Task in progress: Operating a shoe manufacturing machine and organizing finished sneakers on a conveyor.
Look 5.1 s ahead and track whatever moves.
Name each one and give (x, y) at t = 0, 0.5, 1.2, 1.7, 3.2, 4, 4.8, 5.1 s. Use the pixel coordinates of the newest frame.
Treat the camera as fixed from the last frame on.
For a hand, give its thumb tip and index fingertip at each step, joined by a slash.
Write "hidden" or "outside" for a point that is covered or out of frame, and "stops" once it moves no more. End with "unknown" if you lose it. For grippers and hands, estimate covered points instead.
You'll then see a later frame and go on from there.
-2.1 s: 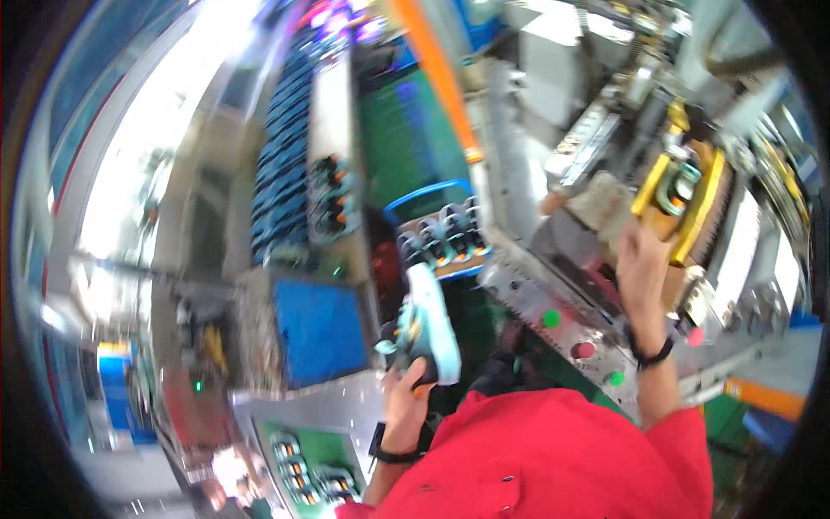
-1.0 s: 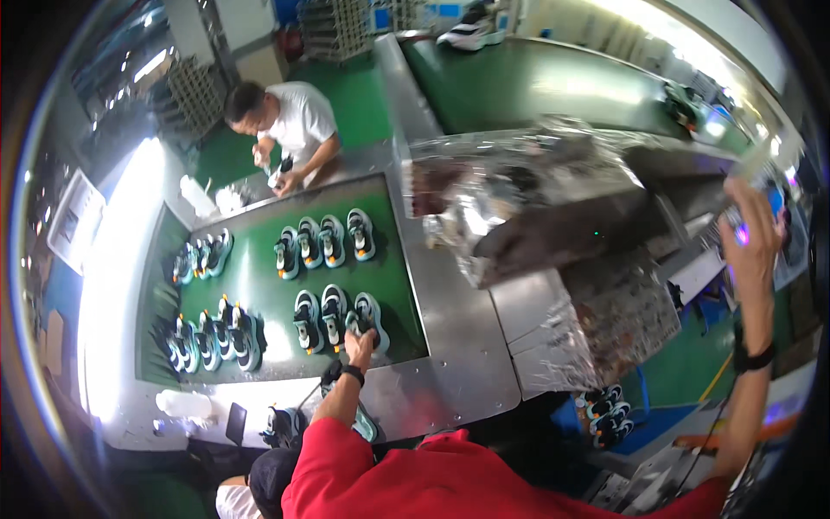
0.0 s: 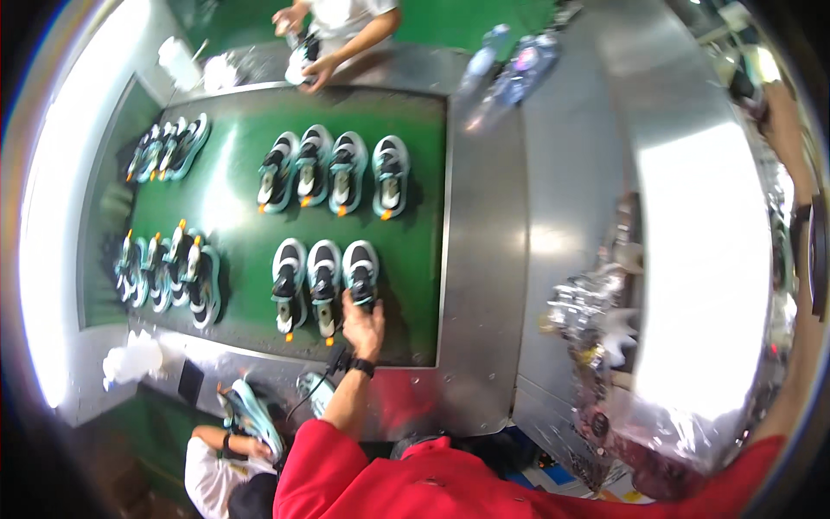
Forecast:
black and turquoise sneaker: (361, 275) (345, 289) stops
black and turquoise sneaker: (748, 88) hidden outside outside outside outside hidden hidden
black and turquoise sneaker: hidden hidden outside outside outside outside (508, 515) (423, 393)
left hand: (378, 303)/(346, 290) (439, 354)/(421, 321) outside outside outside outside (484, 487)/(480, 479) (412, 373)/(403, 364)

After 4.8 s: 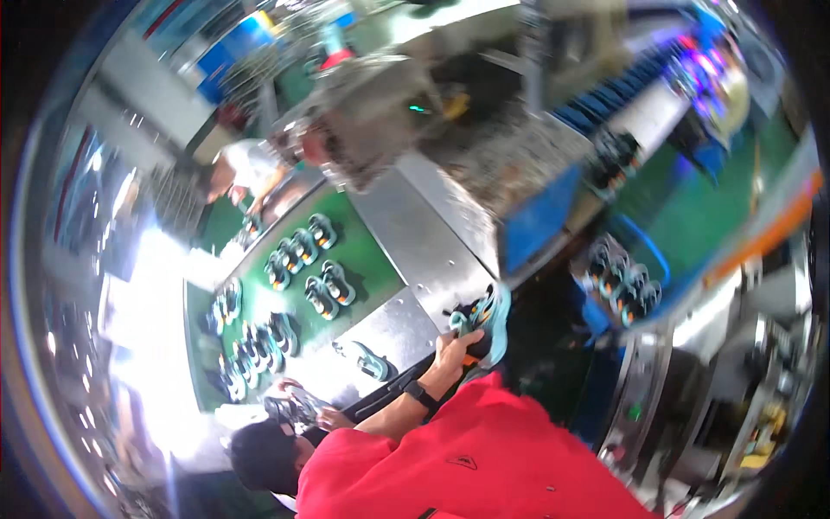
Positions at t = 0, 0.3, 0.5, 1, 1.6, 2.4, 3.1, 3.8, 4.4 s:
black and turquoise sneaker: (481, 324) (398, 296) (363, 278) (358, 271) (348, 277) stops
black and turquoise sneaker: hidden (332, 53) (332, 53) (347, 37) (447, 7) (705, 465) outside (733, 444) (738, 441)
black and turquoise sneaker: hidden hidden hidden hidden hidden hidden (743, 448) (693, 317) (578, 360)
left hand: (479, 332)/(478, 330) (400, 299)/(397, 301) (371, 284)/(363, 286) (377, 281)/(358, 284) (448, 246)/(458, 231) (705, 456)/(712, 438) (727, 450)/(734, 434) (649, 316)/(651, 301) (544, 362)/(546, 359)

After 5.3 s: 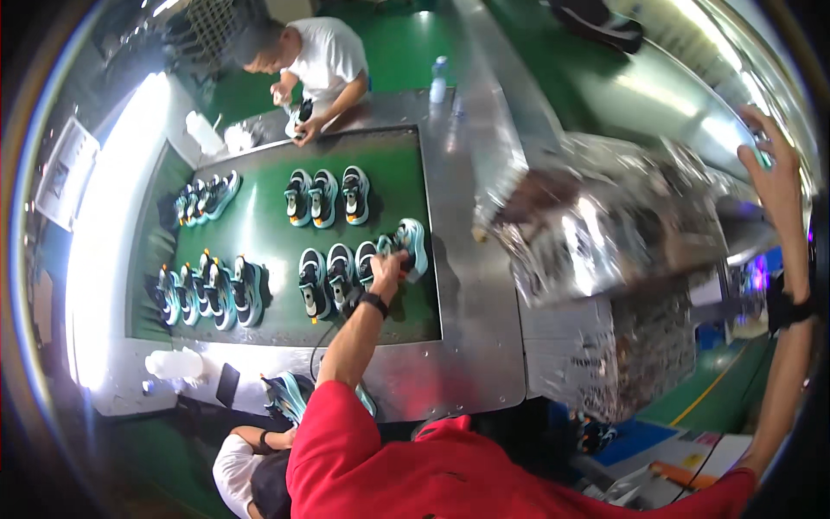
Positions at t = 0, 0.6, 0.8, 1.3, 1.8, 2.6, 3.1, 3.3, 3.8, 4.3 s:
black and turquoise sneaker: (407, 250) (373, 176) (373, 176) (367, 195) stops
black and turquoise sneaker: (599, 23) (623, 41) (629, 46) (747, 103) (662, 513) outside outside outside outside hidden
black and turquoise sneaker: hidden hidden hidden hidden hidden outside outside outside outside (501, 452)
left hand: (407, 252)/(402, 258) (388, 197)/(364, 189) (383, 201)/(357, 193) (538, 348)/(547, 341) (668, 508)/(664, 513) outside outside outside (576, 484)/(577, 474) (473, 421)/(470, 413)
right hand: (751, 152)/(748, 110) (603, 4)/outside (644, 40)/(652, 22) (789, 123)/(785, 114) outside/(705, 509) outside outside outside outside (563, 512)/(566, 511)

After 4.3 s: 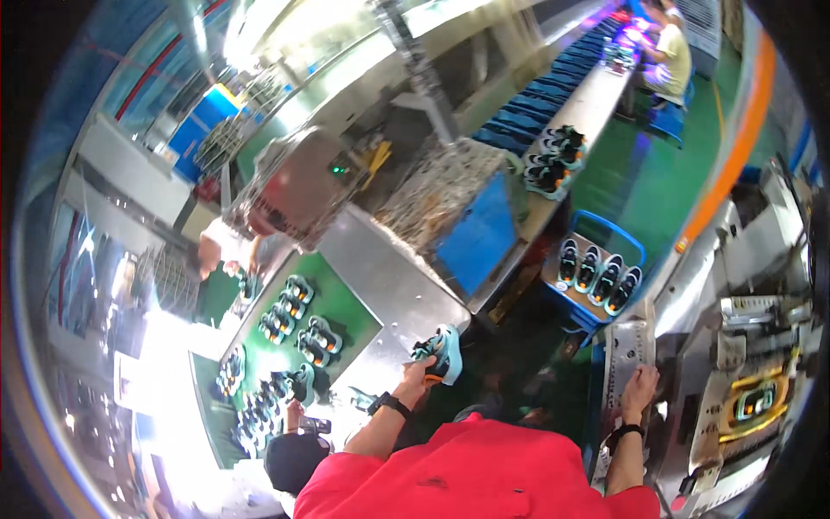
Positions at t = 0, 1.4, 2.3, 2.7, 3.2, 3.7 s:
black and turquoise sneaker: (440, 354) (304, 278) stops
left hand: (437, 357)/(437, 356) (340, 284)/(330, 285) (431, 226)/(424, 207) (463, 234)/(448, 194) (466, 234)/(452, 196) unknown
right hand: (639, 373)/(641, 369) (610, 143)/(613, 137) (482, 150)/(494, 160) (479, 146)/(484, 144) (480, 151)/(484, 142) (476, 154)/(477, 143)

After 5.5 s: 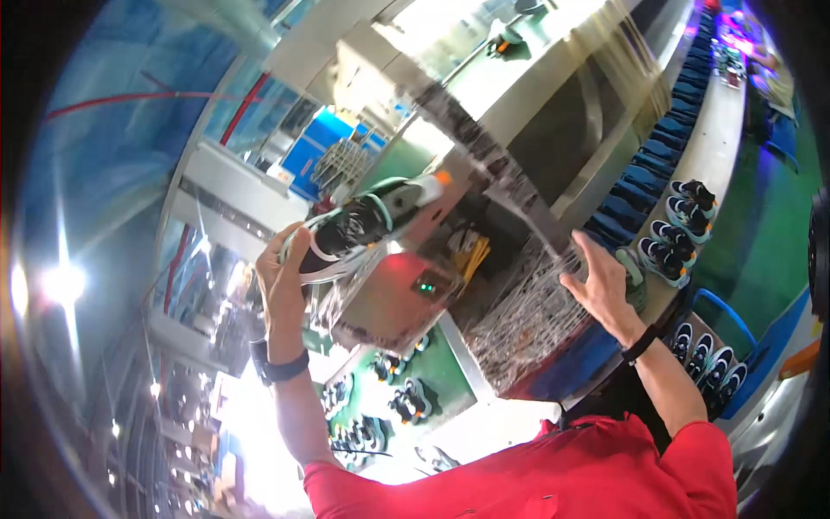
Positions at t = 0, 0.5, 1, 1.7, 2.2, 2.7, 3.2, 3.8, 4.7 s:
black and turquoise sneaker: hidden hidden hidden hidden hidden hidden hidden (662, 517) (464, 426)
black and turquoise sneaker: (361, 226) (524, 309) (519, 310) (548, 312) hidden hidden hidden hidden hidden
left hand: (302, 232)/(306, 225) (491, 287)/(484, 272) (509, 320)/(495, 287) (492, 343)/(504, 300) unknown
right hand: (565, 273)/(575, 239) (528, 333)/(545, 296) (517, 326)/(517, 283) (553, 329)/(584, 301) unknown

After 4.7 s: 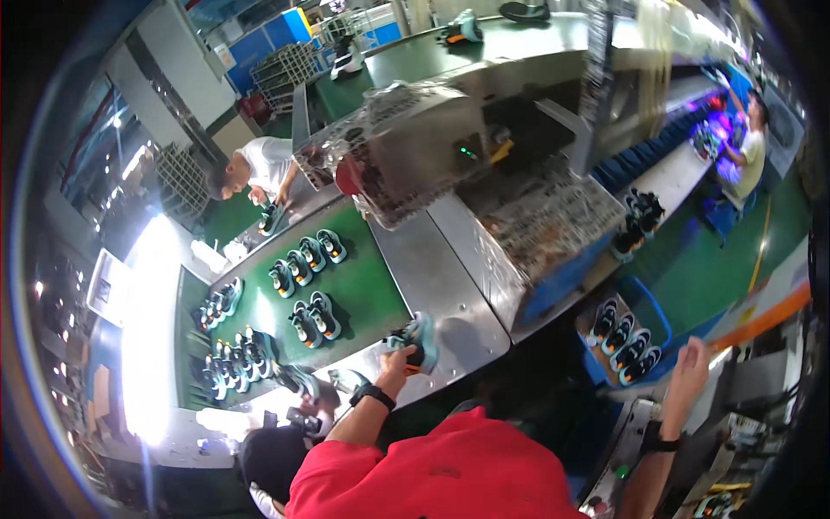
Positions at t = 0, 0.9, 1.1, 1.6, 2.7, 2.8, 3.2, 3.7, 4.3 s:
black and turquoise sneaker: (412, 344) (334, 304) (343, 288) (339, 276) hidden hidden hidden hidden hidden
black and turquoise sneaker: hidden hidden hidden hidden outside (710, 505) (699, 505) (700, 414) (656, 410)
black and turquoise sneaker: (345, 58) (354, 58) (357, 58) (431, 11) hidden hidden hidden (701, 501) (704, 500)
left hand: (415, 346)/(410, 344) (359, 320)/(338, 325) (363, 309)/(346, 310) (416, 283)/(415, 276) outside/(707, 503) outside/(710, 494) (700, 506)/(702, 497) (691, 417)/(692, 408) (647, 412)/(648, 403)

